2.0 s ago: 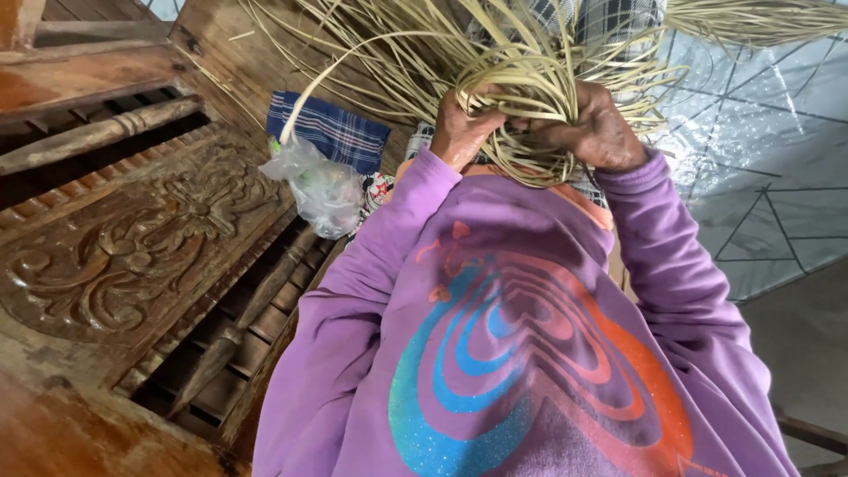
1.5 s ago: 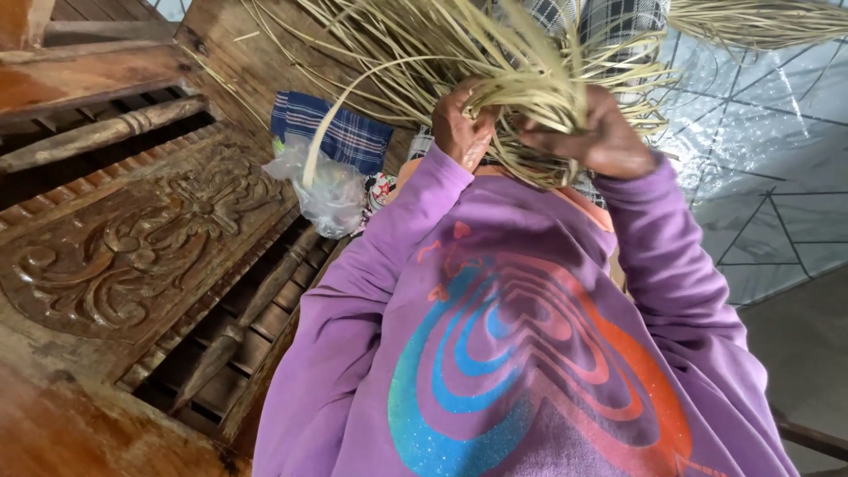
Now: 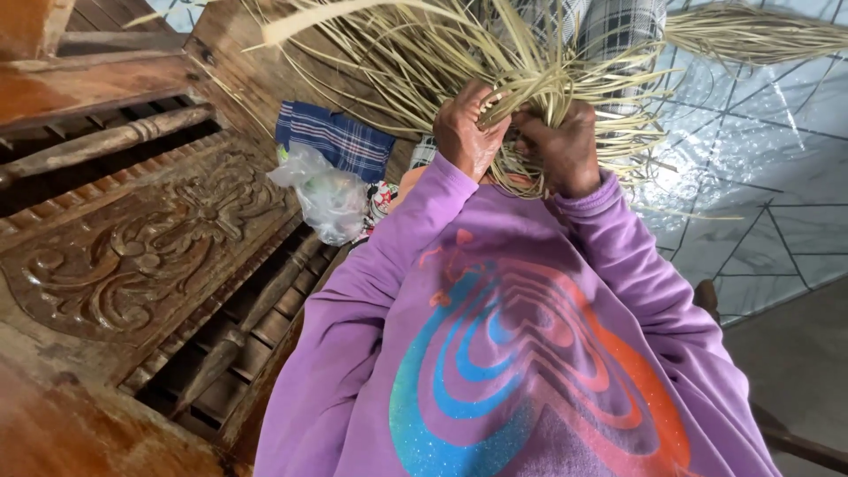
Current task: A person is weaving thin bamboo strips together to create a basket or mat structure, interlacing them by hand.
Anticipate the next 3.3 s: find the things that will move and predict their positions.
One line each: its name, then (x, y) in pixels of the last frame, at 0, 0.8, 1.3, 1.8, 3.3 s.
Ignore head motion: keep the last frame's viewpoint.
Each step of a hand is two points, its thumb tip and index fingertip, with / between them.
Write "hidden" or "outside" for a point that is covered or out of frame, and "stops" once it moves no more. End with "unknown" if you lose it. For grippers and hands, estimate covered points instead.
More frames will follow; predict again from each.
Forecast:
partly woven bamboo strip piece: (527, 99) (510, 91) (516, 92) (518, 94) (523, 111)
left hand: (505, 112)/(498, 99) (508, 115)/(495, 103) (500, 98)/(498, 89) (514, 91)/(499, 77) (520, 108)/(512, 96)
right hand: (519, 123)/(521, 119) (509, 84)/(512, 85) (533, 85)/(535, 79) (534, 91)/(547, 93) (504, 162)/(528, 158)

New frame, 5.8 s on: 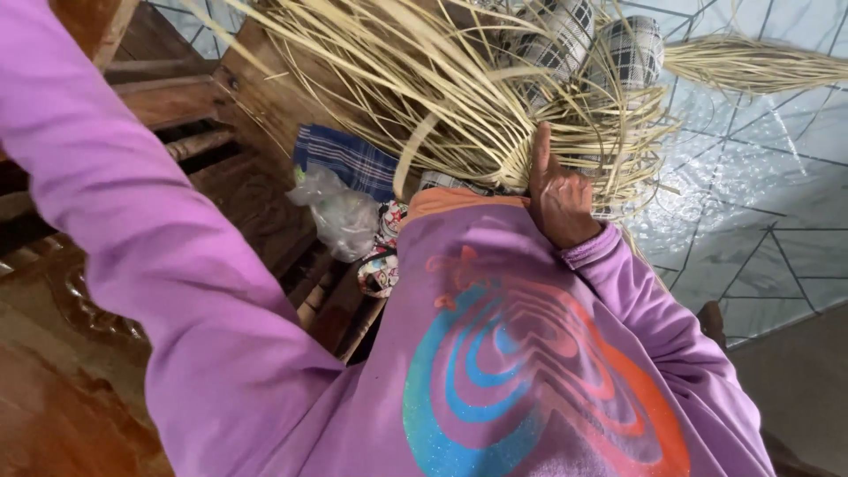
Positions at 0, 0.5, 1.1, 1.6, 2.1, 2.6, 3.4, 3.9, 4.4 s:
partly woven bamboo strip piece: (514, 152) (509, 143) (500, 136) (499, 145) (511, 149) (486, 153) (490, 160) (497, 154) (502, 167)
left hand: outside (501, 151)/(467, 141) (473, 125)/(467, 160) (472, 143)/(452, 165) (491, 175)/(480, 174) (486, 182)/(494, 170) (492, 185)/(451, 194) (484, 173)/(446, 191) (425, 159)/(429, 144)
right hand: (545, 158)/(546, 114) (545, 165)/(543, 105) (640, 221)/(636, 212) (677, 306)/(710, 250) (660, 128)/(662, 97) (546, 97)/(554, 75) (546, 101)/(546, 94) (565, 82)/(563, 81) (584, 94)/(580, 108)

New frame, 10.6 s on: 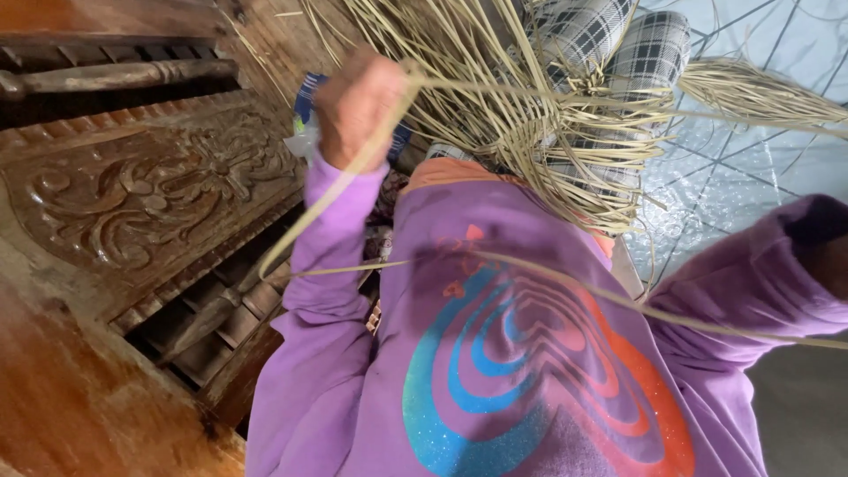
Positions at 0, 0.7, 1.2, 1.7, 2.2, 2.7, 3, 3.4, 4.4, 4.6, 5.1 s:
partly woven bamboo strip piece: (523, 133) (523, 133) (523, 133) (523, 133) (506, 138) (504, 135) (503, 136) (500, 137) (513, 136) (512, 137) (499, 134)
single long bamboo strip: (530, 93) (491, 131) (560, 125) (549, 112) (493, 136) (503, 133) (502, 134) (500, 136) (508, 133) (508, 137) (499, 136)

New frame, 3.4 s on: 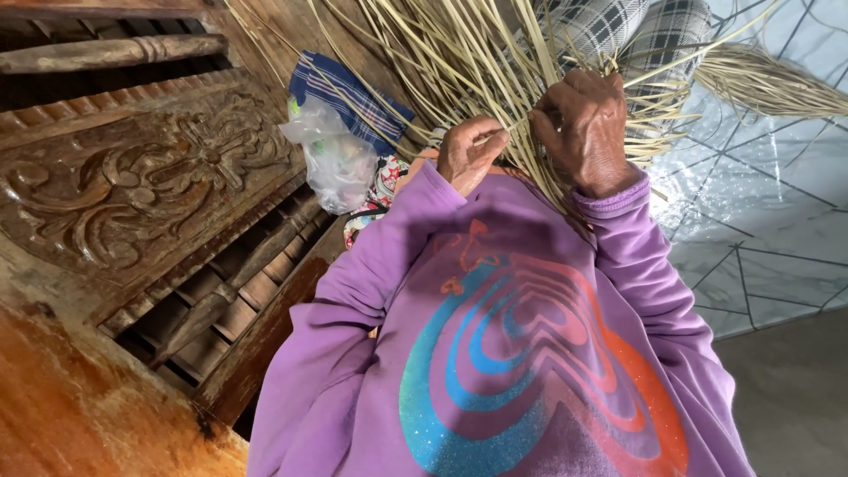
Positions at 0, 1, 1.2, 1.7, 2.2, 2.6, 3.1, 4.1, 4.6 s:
partly woven bamboo strip piece: (522, 130) (534, 128) (534, 130) (521, 126) (526, 123) (534, 124) (529, 119) (549, 113) (554, 116)
single long bamboo strip: (517, 125) (525, 122) (524, 126) (515, 126) (518, 124) (525, 122) (517, 115) (534, 115) (538, 121)
left hand: (509, 138)/(504, 142) (508, 131)/(503, 143) (510, 134)/(504, 147) (509, 137)/(501, 149) (509, 137)/(505, 144) (509, 129)/(506, 135) (510, 135)/(512, 131) (510, 125)/(513, 126) (519, 131)/(523, 126)

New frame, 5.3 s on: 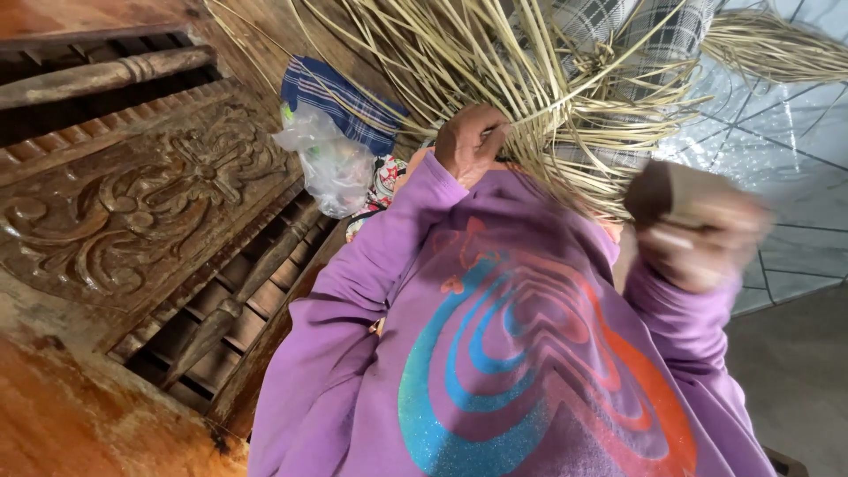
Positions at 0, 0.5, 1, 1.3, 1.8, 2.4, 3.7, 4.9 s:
partly woven bamboo strip piece: (533, 122) (538, 124) (540, 120) (539, 121) (538, 121) (547, 118) (563, 125) (570, 121)
left hand: (503, 131)/(503, 133) (515, 128)/(511, 132) (516, 128)/(514, 135) (515, 138)/(515, 140) (513, 144)/(513, 146) (518, 138)/(515, 143) (533, 126)/(521, 136) (540, 145)/(542, 134)
right hand: (645, 229)/(655, 215) (522, 157)/(529, 153) (532, 163)/(531, 165) (531, 111)/(521, 110) (534, 114)/(534, 121) (540, 130)/(548, 127) (566, 158)/(567, 153) (575, 160)/(574, 130)

